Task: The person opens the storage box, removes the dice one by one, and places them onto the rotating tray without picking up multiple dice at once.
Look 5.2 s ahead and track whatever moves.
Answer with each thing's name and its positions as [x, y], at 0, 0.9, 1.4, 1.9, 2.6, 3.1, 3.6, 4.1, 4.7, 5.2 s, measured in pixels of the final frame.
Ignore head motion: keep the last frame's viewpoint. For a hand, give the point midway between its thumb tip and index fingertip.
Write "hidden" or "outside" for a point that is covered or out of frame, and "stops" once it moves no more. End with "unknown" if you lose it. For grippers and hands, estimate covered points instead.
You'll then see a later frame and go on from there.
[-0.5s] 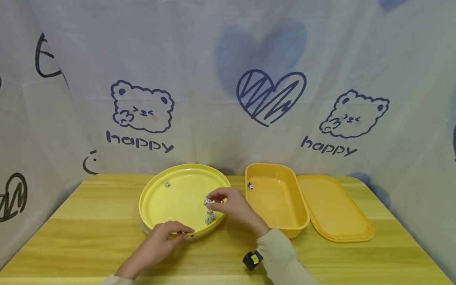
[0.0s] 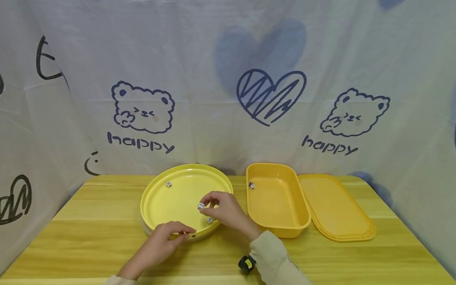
white die: [202, 206] [182, 216] hidden hidden hidden hidden hidden hidden hidden hidden
right hand: [201, 204] [203, 204] [205, 204] [212, 194] [243, 165] [248, 171] [248, 180] [248, 182] stops

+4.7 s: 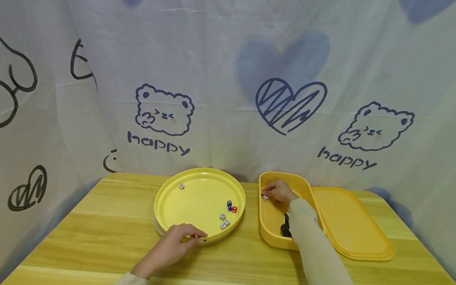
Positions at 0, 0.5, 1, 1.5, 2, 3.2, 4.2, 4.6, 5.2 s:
blue die: [263, 196] [263, 197] [263, 196] [267, 183] [270, 172] [266, 194] [242, 198] [230, 201] [222, 211]
right hand: [260, 191] [259, 192] [259, 192] [262, 181] [265, 171] [261, 191] [239, 196] [227, 200] [219, 209]

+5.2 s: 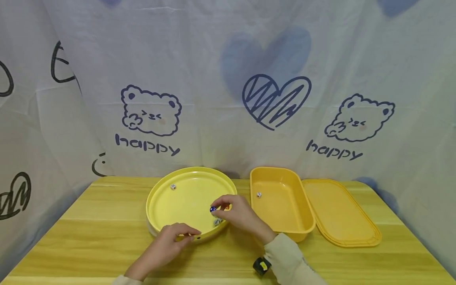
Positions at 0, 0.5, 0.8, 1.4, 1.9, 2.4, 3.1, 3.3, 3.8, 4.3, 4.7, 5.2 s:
blue die: [213, 209] [210, 214] [210, 214] [212, 227] stops
white die: [259, 195] [259, 195] [259, 195] [259, 195] [259, 195] [259, 195] [259, 195] [259, 195] [259, 194] [258, 188] [259, 180] [259, 170]
right hand: [211, 207] [209, 211] [209, 212] [210, 206] [228, 174] [255, 166] [255, 185] [256, 188] [255, 192] [254, 187] [255, 180] [254, 170]

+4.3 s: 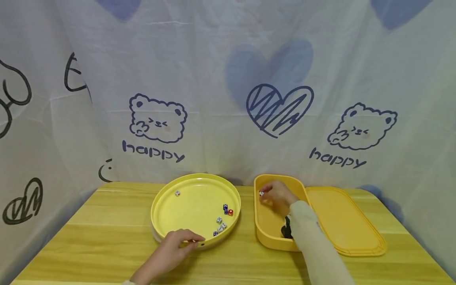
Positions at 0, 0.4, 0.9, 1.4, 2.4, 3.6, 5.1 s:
white die: [261, 194] [263, 187] [262, 176] [265, 190] [249, 204] [215, 218] [199, 207]
right hand: [258, 193] [259, 186] [258, 176] [260, 189] [245, 201] [213, 216] [214, 213]

